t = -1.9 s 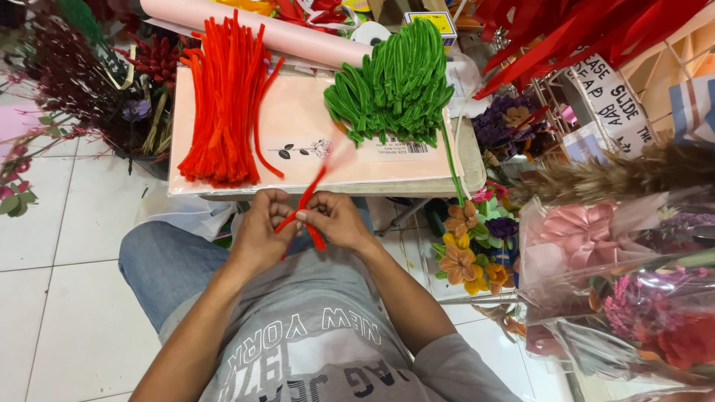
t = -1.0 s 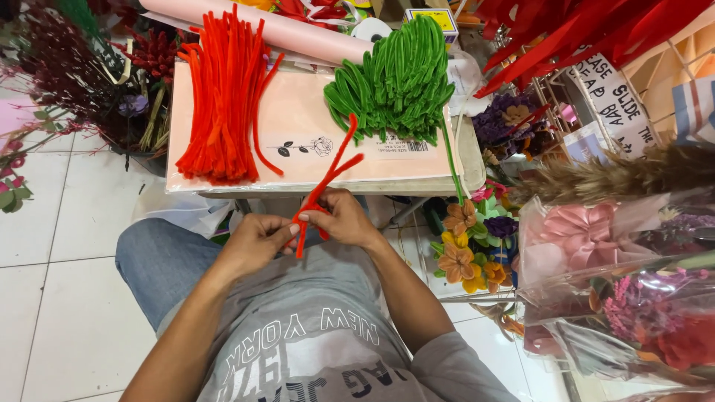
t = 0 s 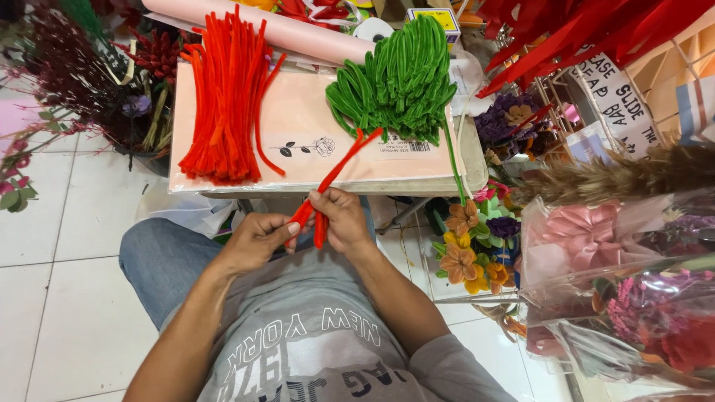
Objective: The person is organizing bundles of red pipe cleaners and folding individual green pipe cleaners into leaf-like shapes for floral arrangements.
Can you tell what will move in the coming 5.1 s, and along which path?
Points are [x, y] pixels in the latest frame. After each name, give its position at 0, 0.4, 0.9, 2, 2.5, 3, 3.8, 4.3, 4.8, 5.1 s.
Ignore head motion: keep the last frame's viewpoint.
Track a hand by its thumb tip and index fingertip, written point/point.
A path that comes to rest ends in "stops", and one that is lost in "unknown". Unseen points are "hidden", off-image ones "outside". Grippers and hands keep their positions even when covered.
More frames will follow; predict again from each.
twisted red pipe cleaner bunch: [312, 204] [306, 205] [309, 208] [301, 201] [286, 202] [279, 192] stops
left hand: [299, 227]/[302, 239] [296, 231]/[296, 233] [306, 230]/[303, 245] [298, 221]/[300, 252] [293, 204]/[295, 202] [281, 192]/[281, 193] [289, 198]/[291, 199] [284, 191]/[287, 194] [279, 186]/[280, 188] [286, 192]/[286, 192]
right hand: [309, 193]/[311, 206] [298, 205]/[304, 210] [296, 223]/[303, 220] [306, 212]/[303, 208] [302, 223]/[305, 209] [293, 217]/[292, 216] [307, 204]/[306, 197] [295, 212]/[293, 212] [292, 213]/[289, 214] [298, 212]/[296, 215]

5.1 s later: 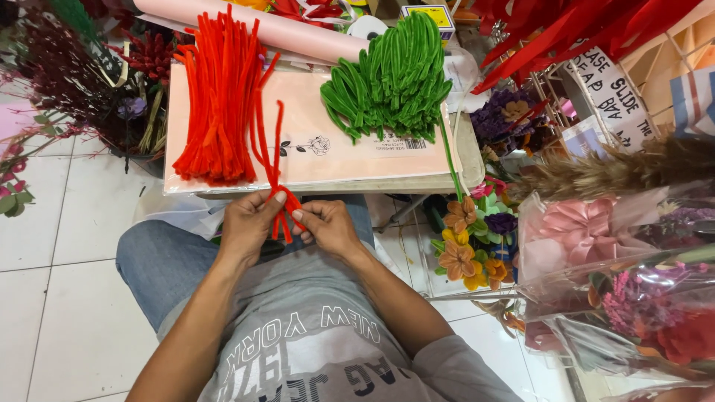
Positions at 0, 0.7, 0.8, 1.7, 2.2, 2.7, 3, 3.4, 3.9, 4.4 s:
left hand: [282, 192]/[282, 191] [278, 192]/[282, 191] [283, 191]/[287, 191] [285, 193]/[288, 193] [281, 182]/[286, 188] [281, 193]/[289, 197] [284, 194]/[293, 202] [283, 190]/[295, 201] [285, 195]/[298, 196] [292, 187]/[299, 191]
right hand: [295, 212]/[293, 215] [288, 213]/[284, 218] [290, 214]/[287, 221] [284, 216]/[279, 223] [292, 210]/[289, 222] [299, 205]/[292, 219] [298, 207]/[293, 221] [288, 207]/[282, 217] [289, 207]/[281, 216] [290, 212]/[285, 228]

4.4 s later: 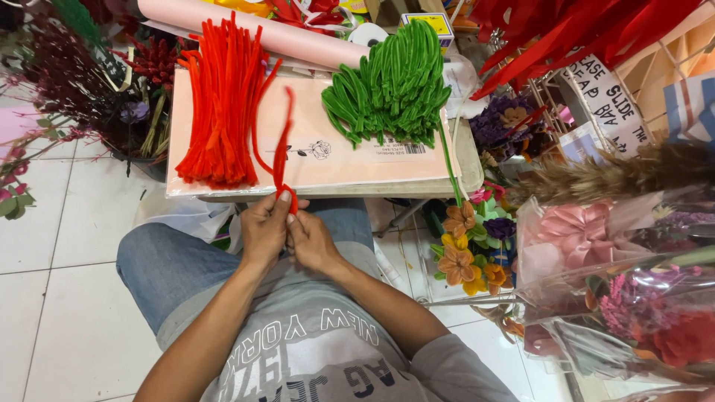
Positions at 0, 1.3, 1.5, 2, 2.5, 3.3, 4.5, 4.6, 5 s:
twisted red pipe cleaner bunch: [283, 191] [307, 194] [304, 198] [302, 204] [302, 207] [273, 186] [284, 195] stops
left hand: [292, 189]/[299, 193] [302, 199]/[307, 218] [302, 206]/[303, 229] [299, 212]/[299, 228] [294, 216]/[299, 226] [277, 190]/[285, 202] [277, 185]/[288, 185] [276, 184]/[288, 184] [283, 183]/[295, 182]
right hand: [290, 214]/[284, 230] [308, 186]/[306, 197] [302, 188]/[301, 201] [327, 185]/[324, 184] [307, 203]/[297, 200] [303, 203]/[289, 176] [291, 203]/[282, 209] stops

